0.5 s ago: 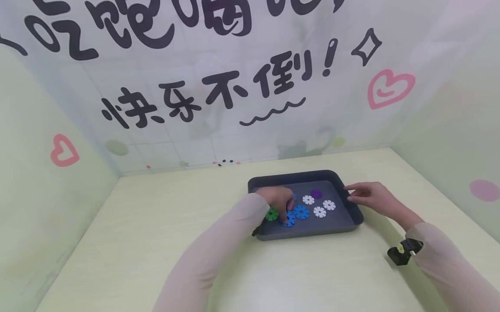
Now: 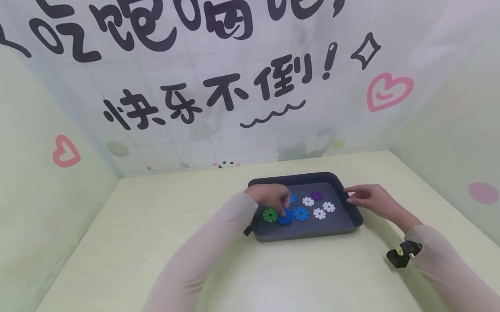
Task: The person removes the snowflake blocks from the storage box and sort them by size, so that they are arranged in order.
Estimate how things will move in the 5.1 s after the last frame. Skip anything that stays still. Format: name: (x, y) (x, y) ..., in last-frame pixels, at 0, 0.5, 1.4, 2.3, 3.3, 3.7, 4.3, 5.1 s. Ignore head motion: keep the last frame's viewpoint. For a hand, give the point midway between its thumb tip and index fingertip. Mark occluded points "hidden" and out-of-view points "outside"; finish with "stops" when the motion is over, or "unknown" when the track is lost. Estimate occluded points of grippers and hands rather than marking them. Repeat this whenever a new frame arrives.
large blue snowflake block: (285, 217) (258, 208) (236, 213) stops
left hand: (286, 213) (258, 205) (235, 211) (234, 208) (269, 207) (274, 212) stops

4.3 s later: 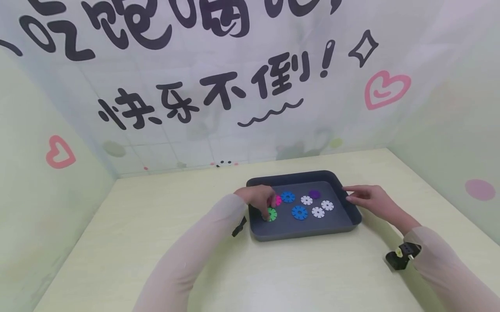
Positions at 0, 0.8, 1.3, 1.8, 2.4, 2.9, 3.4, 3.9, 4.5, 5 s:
green snowflake block: (270, 214) (268, 213) (250, 203) (220, 211) (213, 214) stops
left hand: (273, 215) (271, 212) (253, 201) (221, 208) (215, 212) (219, 210) (251, 202) (278, 195) (284, 192) (281, 198)

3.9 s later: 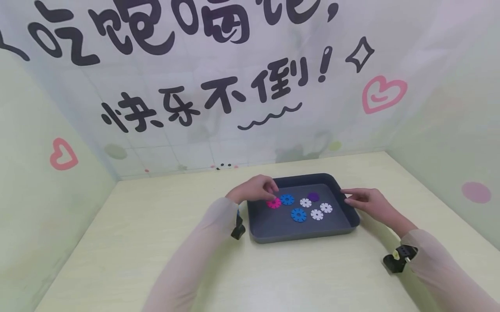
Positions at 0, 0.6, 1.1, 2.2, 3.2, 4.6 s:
pink snowflake block: (273, 203) (273, 203) (274, 203) (271, 200) (235, 198) (194, 219)
left hand: (277, 197) (283, 194) (281, 200) (277, 198) (239, 198) (197, 217)

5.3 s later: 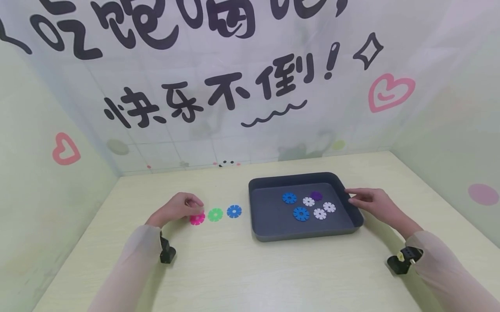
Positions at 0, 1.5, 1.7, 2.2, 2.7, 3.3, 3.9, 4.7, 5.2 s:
large blue snowflake block: (290, 198) (290, 198) (290, 198) (290, 198) (291, 199) (292, 201) (287, 199) (238, 195) (195, 206)
left hand: (202, 210) (294, 185) (296, 185) (293, 192) (293, 196) (293, 199) (290, 197) (240, 194) (197, 204)

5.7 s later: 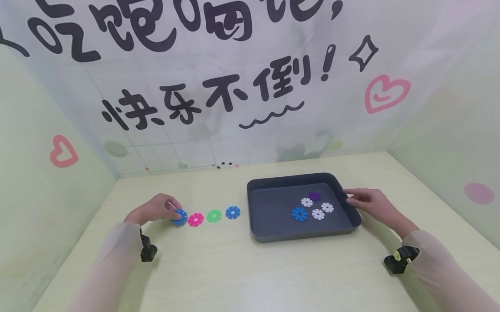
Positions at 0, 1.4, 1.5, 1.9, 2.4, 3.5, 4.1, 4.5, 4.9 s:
large blue snowflake block: (300, 214) (300, 214) (300, 214) (300, 214) (300, 214) (300, 214) (300, 213) (298, 211) (288, 205)
left hand: (181, 215) (182, 215) (185, 212) (213, 202) (258, 198) (301, 210) (300, 212) (299, 208) (288, 203)

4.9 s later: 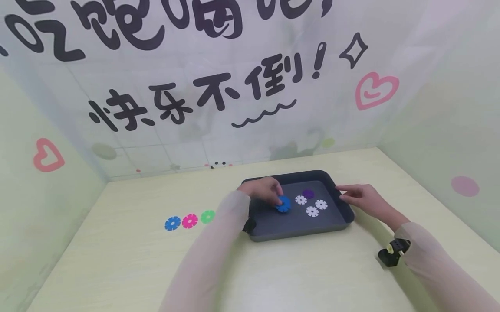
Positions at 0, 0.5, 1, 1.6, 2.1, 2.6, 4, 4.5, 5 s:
large blue snowflake block: (283, 204) (261, 197) (222, 199) (172, 214) (152, 223) (155, 225) stops
left hand: (282, 201) (258, 195) (220, 197) (171, 211) (150, 221) (153, 223) (186, 202) (235, 198) (270, 197)

